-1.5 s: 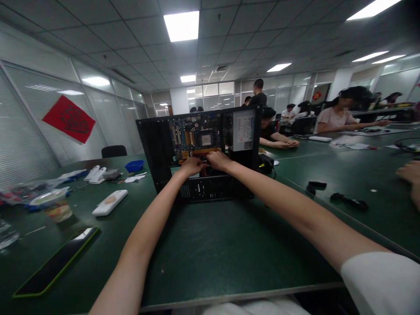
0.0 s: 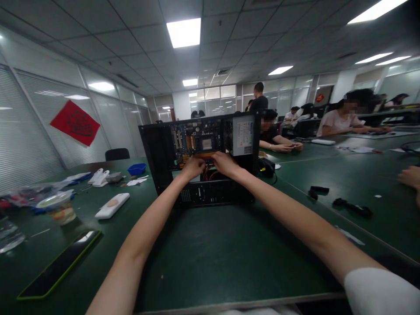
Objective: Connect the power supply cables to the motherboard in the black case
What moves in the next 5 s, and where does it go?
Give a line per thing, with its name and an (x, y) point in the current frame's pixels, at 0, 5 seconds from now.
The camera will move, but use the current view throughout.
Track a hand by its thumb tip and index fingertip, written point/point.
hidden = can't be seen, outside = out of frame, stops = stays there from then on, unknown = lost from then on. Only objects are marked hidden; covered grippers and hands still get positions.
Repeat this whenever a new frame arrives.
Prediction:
right hand: (215, 163)/(213, 164) (209, 193)/(208, 184)

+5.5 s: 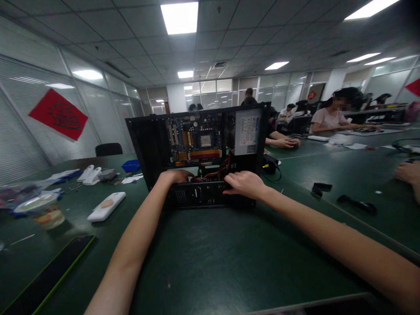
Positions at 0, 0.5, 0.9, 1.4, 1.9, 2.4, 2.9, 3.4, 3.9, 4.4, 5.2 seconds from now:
multicolored power cable bundle with connector: (205, 176) (209, 171) (210, 159) (214, 154) (214, 156) (215, 163) (215, 161) (217, 153) (210, 164) (208, 169) (207, 169)
left hand: (190, 186)/(195, 177) (202, 168)/(200, 165) (212, 169)/(216, 150) (208, 168)/(216, 137) (208, 162)/(214, 132) (208, 164)/(217, 147) (208, 160)/(215, 144) (209, 144)/(212, 135) (205, 155)/(210, 154) (203, 164)/(206, 166) (201, 166)/(204, 164)
right hand: (224, 190)/(230, 182) (221, 184)/(222, 174) (205, 158)/(216, 166) (209, 153)/(222, 161) (208, 152)/(218, 161) (206, 159)/(205, 159) (207, 159)/(205, 158) (211, 139)/(210, 142) (214, 158)/(208, 154) (216, 168)/(215, 168) (215, 169)/(215, 169)

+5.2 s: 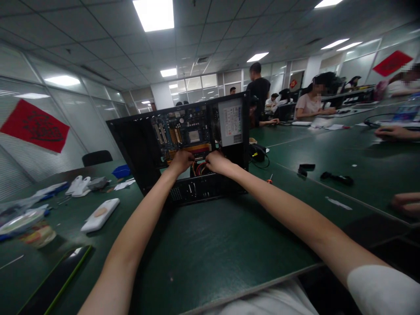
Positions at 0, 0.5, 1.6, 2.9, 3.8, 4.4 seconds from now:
left hand: (193, 162)/(195, 161) (192, 162)/(193, 159) (192, 162)/(193, 161) (193, 161)/(195, 162) (192, 160)/(194, 160) (191, 157)/(189, 167)
right hand: (207, 164)/(207, 164) (206, 164)/(207, 164) (199, 160)/(198, 158) (205, 159)/(204, 159) (203, 160)/(207, 160) (219, 169)/(229, 171)

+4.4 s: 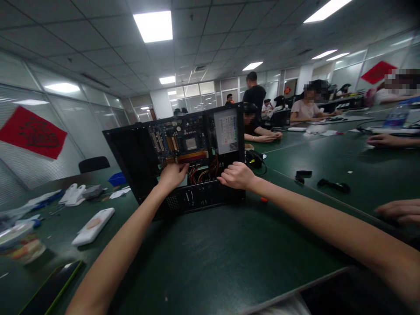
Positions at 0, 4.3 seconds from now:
left hand: (189, 165)/(187, 175) (168, 172)/(170, 172)
right hand: (217, 177)/(227, 179) (180, 203)/(177, 196)

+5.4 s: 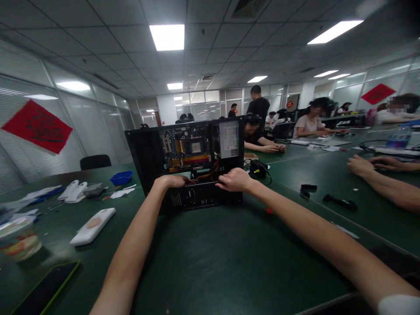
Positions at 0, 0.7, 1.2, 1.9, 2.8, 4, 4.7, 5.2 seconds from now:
multicolored power cable bundle with connector: (197, 179) (200, 173) (206, 170) (199, 165) (198, 161) (200, 176) stops
left hand: (184, 184)/(190, 184) (195, 169)/(195, 170) (204, 185)/(210, 163) (200, 171)/(204, 145) (192, 154)/(195, 150) (194, 173)/(196, 173) stops
right hand: (217, 184)/(224, 181) (219, 185)/(227, 182) (210, 169)/(210, 168) (197, 162)/(199, 169) (205, 154)/(196, 149) (207, 176)/(206, 175) (204, 173)/(201, 172) (201, 171)/(199, 169)

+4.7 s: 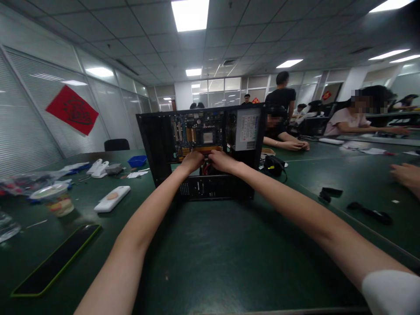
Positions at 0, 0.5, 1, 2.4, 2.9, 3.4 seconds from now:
left hand: (203, 161)/(202, 162) (202, 161)/(203, 161) (202, 162)/(202, 162) (202, 160)/(204, 163) (201, 160)/(204, 162) (199, 164)/(195, 174)
right hand: (213, 163)/(209, 162) (210, 161)/(208, 159) (210, 161)/(207, 160) (214, 160)/(212, 161) (214, 157)/(214, 160) (236, 174)/(242, 176)

